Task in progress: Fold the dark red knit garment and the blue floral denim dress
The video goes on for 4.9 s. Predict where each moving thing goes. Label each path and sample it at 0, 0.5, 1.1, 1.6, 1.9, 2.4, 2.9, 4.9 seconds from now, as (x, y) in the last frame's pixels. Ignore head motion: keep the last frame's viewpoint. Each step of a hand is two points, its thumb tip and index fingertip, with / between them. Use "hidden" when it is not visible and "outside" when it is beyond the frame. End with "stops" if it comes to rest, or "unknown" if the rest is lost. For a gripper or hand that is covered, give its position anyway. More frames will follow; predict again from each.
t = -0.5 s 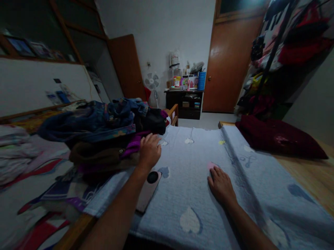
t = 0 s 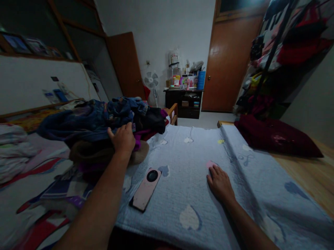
blue floral denim dress: (97, 119) (106, 123) (153, 141) (175, 154) (175, 153) (178, 154) (188, 158) (178, 168)
left hand: (129, 131)/(132, 125) (147, 131)/(151, 126) (195, 165)/(198, 164) (174, 183)/(178, 163) (164, 177)/(170, 161) (182, 168)/(181, 156) (188, 159)/(192, 150) unknown
right hand: (210, 175)/(209, 168) (210, 175)/(209, 168) (209, 175)/(209, 168) (209, 175)/(209, 168) (209, 176)/(209, 168) (195, 173)/(193, 166) unknown

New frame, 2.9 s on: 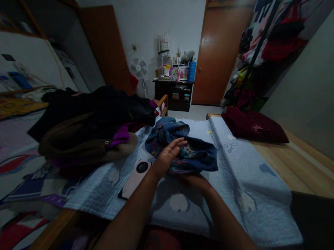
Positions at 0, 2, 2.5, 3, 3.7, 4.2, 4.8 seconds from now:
blue floral denim dress: (177, 146) (168, 158) (170, 160) (174, 157) (176, 158) (184, 157) (186, 160)

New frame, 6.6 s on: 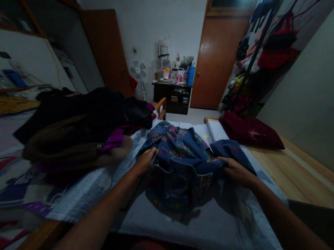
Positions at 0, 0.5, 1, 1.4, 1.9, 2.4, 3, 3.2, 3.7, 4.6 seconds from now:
blue floral denim dress: (185, 161) (191, 160) (189, 156) (189, 157) (190, 150) (188, 146) (189, 145) (189, 146) (189, 143) (190, 139)
left hand: (157, 158)/(158, 157) (161, 155)/(163, 150) (161, 137)/(160, 133) (159, 160)/(161, 141) (156, 137)/(158, 132) unknown
right hand: (219, 170)/(209, 166) (220, 163)/(214, 159) (214, 147)/(215, 147) (209, 164)/(206, 148) (214, 143)/(209, 141) (214, 133)/(215, 130) (200, 136)/(197, 134) (202, 132)/(200, 132) (202, 127)/(203, 122) (203, 153)/(206, 156)

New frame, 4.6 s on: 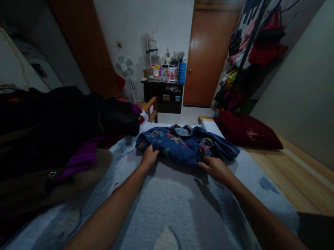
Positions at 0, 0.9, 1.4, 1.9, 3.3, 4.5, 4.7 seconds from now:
blue floral denim dress: (184, 146) (182, 150) (183, 156) (182, 174) (181, 178) (188, 173) (187, 172)
right hand: (200, 163)/(203, 166) (198, 171)/(211, 156) (217, 173)/(219, 154) (218, 192)/(214, 175) (191, 235)/(182, 208) (183, 216)/(178, 214) (186, 208)/(179, 202)

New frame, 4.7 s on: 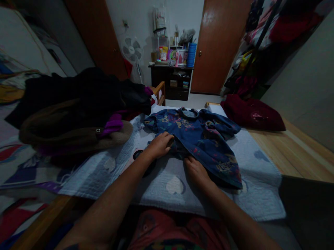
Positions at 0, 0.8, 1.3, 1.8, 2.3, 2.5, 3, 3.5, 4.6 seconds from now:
blue floral denim dress: (192, 141) (191, 142) (192, 141) (192, 142) (188, 145) stops
left hand: (169, 146)/(174, 140) (173, 145)/(178, 140) (167, 148)/(169, 140) (164, 150)/(172, 143) (157, 169)/(165, 164) (162, 170)/(173, 164) (160, 175)/(169, 169) (156, 173)/(167, 164) (162, 172)/(164, 169)
right hand: (190, 166)/(184, 163) (193, 175)/(182, 169) (181, 168)/(178, 167) (180, 166)/(180, 167) (194, 177)/(192, 178) (211, 175)/(208, 168) (232, 191)/(220, 170) (246, 180)/(238, 170) (232, 180)/(231, 167)

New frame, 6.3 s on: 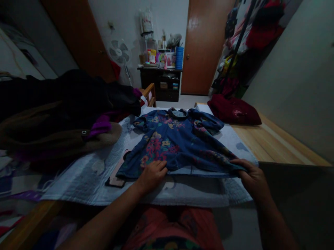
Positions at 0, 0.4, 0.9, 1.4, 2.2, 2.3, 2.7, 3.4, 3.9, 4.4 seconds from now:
left hand: (163, 172)/(165, 173) (163, 173)/(169, 170) (163, 175)/(166, 176) (166, 177)/(168, 178) (128, 166)/(131, 155) (126, 164)/(131, 153) (123, 164)/(123, 152) (118, 165)/(124, 156) (99, 170)/(104, 157) (100, 176)/(110, 165)
right hand: (236, 169)/(229, 164) (241, 173)/(231, 168) (226, 175)/(218, 174) (214, 175)/(213, 177) (166, 179)/(164, 178) (167, 178)/(165, 178) (170, 173)/(167, 173) (172, 173)/(168, 172) (173, 178)/(165, 176) (168, 184)/(161, 183)

